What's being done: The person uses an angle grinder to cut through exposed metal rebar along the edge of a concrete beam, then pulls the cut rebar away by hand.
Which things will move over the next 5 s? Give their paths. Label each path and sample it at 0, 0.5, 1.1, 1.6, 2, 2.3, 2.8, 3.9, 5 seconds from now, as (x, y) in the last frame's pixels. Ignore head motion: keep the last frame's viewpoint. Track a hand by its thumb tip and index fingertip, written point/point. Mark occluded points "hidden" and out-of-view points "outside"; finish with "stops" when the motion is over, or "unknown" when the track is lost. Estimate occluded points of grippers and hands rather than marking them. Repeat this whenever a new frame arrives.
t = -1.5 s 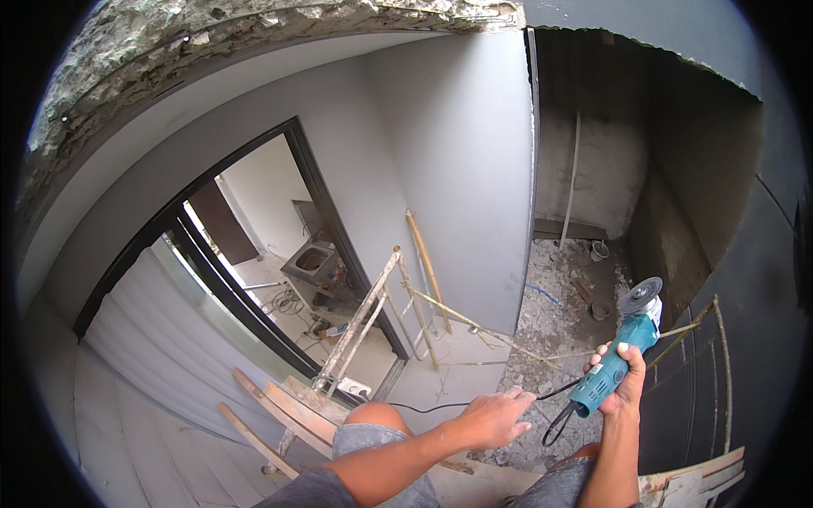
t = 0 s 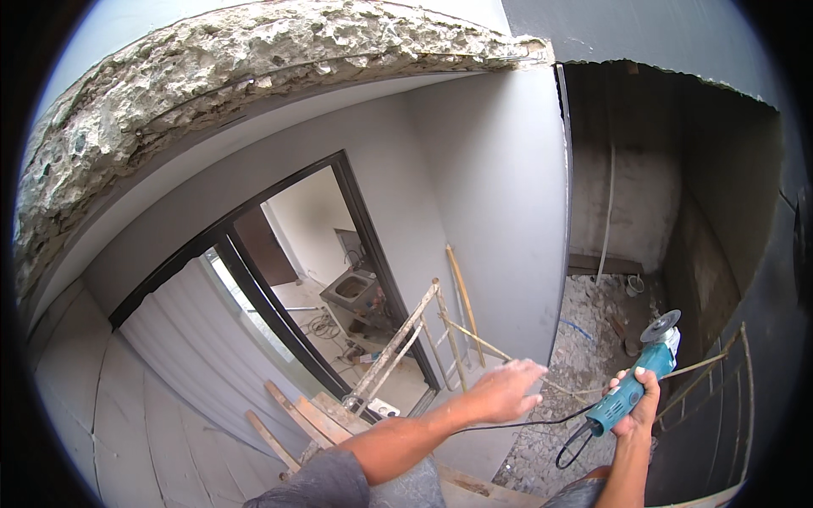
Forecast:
teal angle grinder: (639, 378) (638, 374) (635, 374) (632, 375) (624, 377) (610, 377) (540, 303) (446, 266) (424, 252)
left hand: (535, 397)/(540, 370) (392, 69)/(395, 49) (396, 51)/(395, 44) (591, 390)/(585, 377) (607, 428)/(612, 403) (596, 428)/(601, 402) (501, 343)/(504, 309) (444, 309)/(436, 288) (423, 290)/(413, 273)
right hand: (639, 370)/(632, 372) (634, 371)/(627, 372) (631, 372)/(623, 374) (622, 374)/(615, 374) (609, 378)/(613, 376) (596, 379)/(601, 375) (580, 392)/(598, 380) outside outside

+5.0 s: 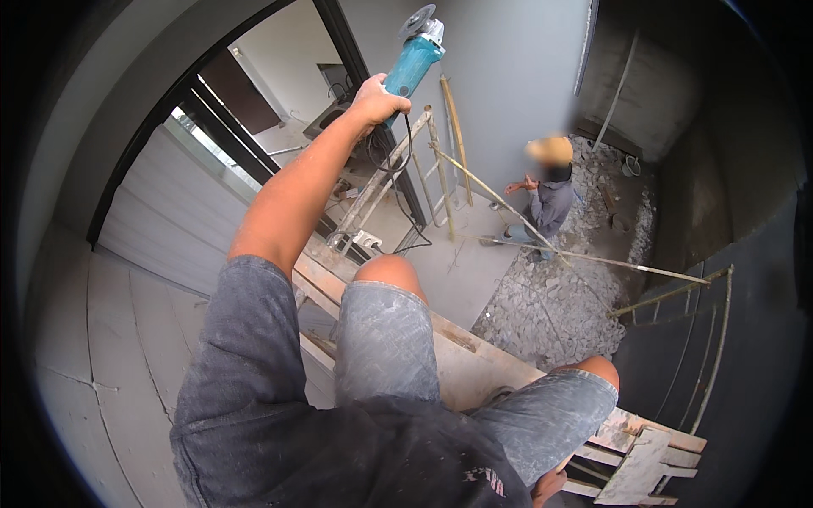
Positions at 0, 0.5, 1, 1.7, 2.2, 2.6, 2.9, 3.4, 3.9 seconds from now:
teal angle grinder: (410, 66) (305, 48) (277, 47) (245, 47) (292, 96) (299, 111) (297, 110) (328, 152) (344, 171)
left hand: (407, 107)/(396, 89) (299, 53)/(307, 24) (207, 39)/(216, 9) (210, 53)/(212, 36) (260, 118)/(261, 105) (278, 138)/(272, 126) (286, 142)/(275, 130) (329, 184)/(319, 180) (347, 201)/(334, 190)
right hand: (557, 460)/(553, 466) (562, 455)/(559, 461) (567, 453)/(563, 459) (567, 440)/(562, 447) (569, 438)/(564, 445) (574, 442)/(568, 449) (575, 442)/(569, 450) (574, 456)/(566, 463) (567, 474)/(559, 475)

